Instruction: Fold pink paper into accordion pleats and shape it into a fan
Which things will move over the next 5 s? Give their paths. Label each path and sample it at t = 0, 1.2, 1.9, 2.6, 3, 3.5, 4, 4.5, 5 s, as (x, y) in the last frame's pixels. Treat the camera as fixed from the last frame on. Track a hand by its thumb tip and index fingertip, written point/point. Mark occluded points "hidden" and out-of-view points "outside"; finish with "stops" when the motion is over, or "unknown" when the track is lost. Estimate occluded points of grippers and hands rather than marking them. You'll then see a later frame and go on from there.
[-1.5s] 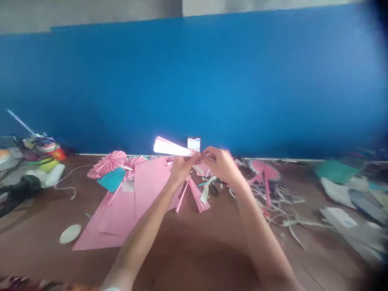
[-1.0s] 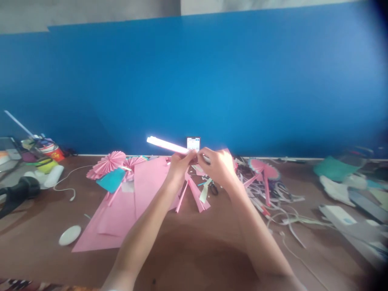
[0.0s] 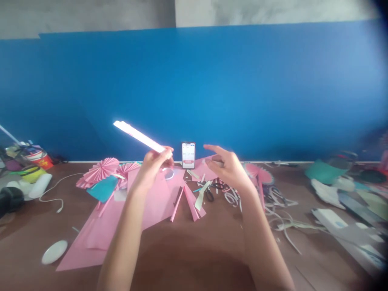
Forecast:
pleated pink paper fan: (142, 138) (191, 146) (199, 153) (201, 160) (202, 160) (200, 162) (203, 160) (199, 165) (200, 162)
white tape roll: (218, 162) hidden (220, 188) stops
left hand: (167, 148)/(168, 149) (189, 162)/(188, 160) (193, 165)/(194, 165) (203, 170)/(204, 169) (202, 169)/(204, 173) (202, 166)/(202, 174) (202, 172)/(200, 175) (202, 172)/(203, 173) (202, 167)/(202, 174)
right hand: (211, 160)/(204, 147) (214, 176)/(209, 171) (205, 161)/(204, 154) (199, 160)/(202, 154) (201, 156)/(204, 156) (201, 157)/(202, 156) (208, 151)/(207, 146) (205, 153)/(205, 147) (203, 159)/(203, 145)

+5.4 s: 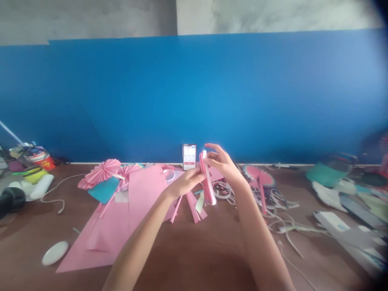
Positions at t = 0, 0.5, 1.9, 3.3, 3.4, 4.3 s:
pleated pink paper fan: (207, 178) (201, 172) (192, 165) (198, 178) (197, 183) (195, 192)
left hand: (207, 173)/(212, 173) (204, 168)/(203, 161) (180, 154)/(184, 158) (189, 160)/(191, 158) (191, 160)/(194, 160) (194, 161)/(198, 166)
right hand: (206, 158)/(204, 146) (200, 162)/(202, 161) (195, 168)/(199, 164) (196, 166)/(197, 170) (197, 164)/(198, 171) (196, 164)/(195, 164)

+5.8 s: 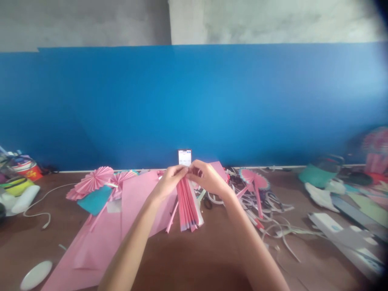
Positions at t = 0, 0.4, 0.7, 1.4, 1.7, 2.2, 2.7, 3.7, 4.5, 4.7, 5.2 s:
left hand: (190, 168)/(193, 171) (188, 167)/(193, 171) (190, 170)/(194, 170) (189, 170)/(193, 168) (189, 168)/(193, 168) (187, 167)/(191, 167) (187, 167)/(191, 167) (185, 165)/(183, 169) (187, 166)/(186, 169) stops
right hand: (187, 174)/(192, 176) (187, 175)/(188, 174) (188, 176)/(191, 175) (189, 175)/(191, 175) (189, 174)/(190, 174) (189, 171)/(189, 171) (190, 172)/(189, 173) (189, 171)/(185, 170) (189, 170)/(189, 171) (189, 169)/(189, 169) (189, 170)/(189, 172)

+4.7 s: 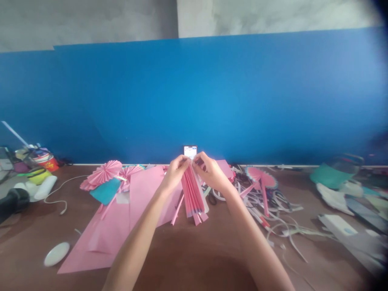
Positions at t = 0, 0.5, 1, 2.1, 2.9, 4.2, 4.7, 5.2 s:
pleated pink paper fan: (192, 190) (191, 191) (193, 193) (197, 182) (211, 160) (212, 163) (213, 162) (199, 177)
left hand: (191, 160)/(192, 163) (192, 161)/(192, 166) (191, 161)/(190, 166) (191, 157)/(191, 158) (190, 148)/(188, 145) unknown
right hand: (194, 165)/(195, 165) (195, 165)/(195, 168) (195, 165)/(193, 166) (197, 163)/(196, 159) (225, 152)/(223, 151) (225, 151)/(226, 150) (226, 151)/(226, 151) (209, 157)/(210, 156)

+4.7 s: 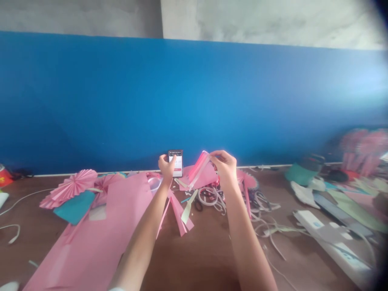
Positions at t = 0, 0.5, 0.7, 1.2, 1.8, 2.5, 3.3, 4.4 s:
pleated pink paper fan: (198, 168) (182, 186) (183, 186) (172, 193) (177, 200) stops
right hand: (210, 156)/(210, 156) (192, 164)/(194, 163) (192, 163)/(194, 163) (190, 167)/(186, 164) (189, 170)/(185, 169) stops

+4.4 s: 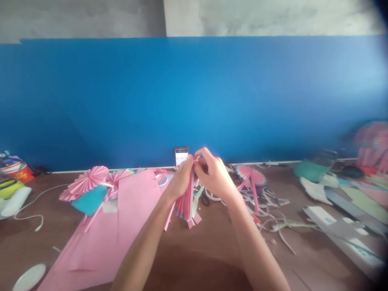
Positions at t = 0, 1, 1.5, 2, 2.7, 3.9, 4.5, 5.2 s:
left hand: (195, 156)/(201, 172) (196, 156)/(200, 165) (193, 155)/(198, 168) (196, 158)/(197, 172) (195, 156)/(195, 170) (191, 153)/(192, 170) stops

